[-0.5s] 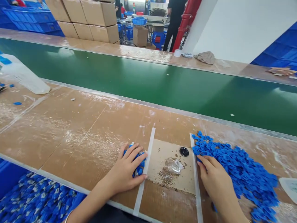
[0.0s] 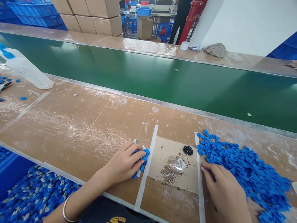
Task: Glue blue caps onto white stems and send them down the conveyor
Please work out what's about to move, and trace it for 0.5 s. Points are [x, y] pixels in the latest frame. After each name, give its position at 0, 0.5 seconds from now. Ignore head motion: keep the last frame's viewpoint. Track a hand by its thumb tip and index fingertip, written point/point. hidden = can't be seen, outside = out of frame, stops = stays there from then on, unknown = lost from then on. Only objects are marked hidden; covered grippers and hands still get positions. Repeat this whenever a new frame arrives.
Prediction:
handful of blue and white plastic parts: [141, 161] [137, 167]
left hand: [141, 158]/[145, 156] [142, 152]/[152, 154]
right hand: [205, 170]/[202, 169] [217, 186]/[201, 174]

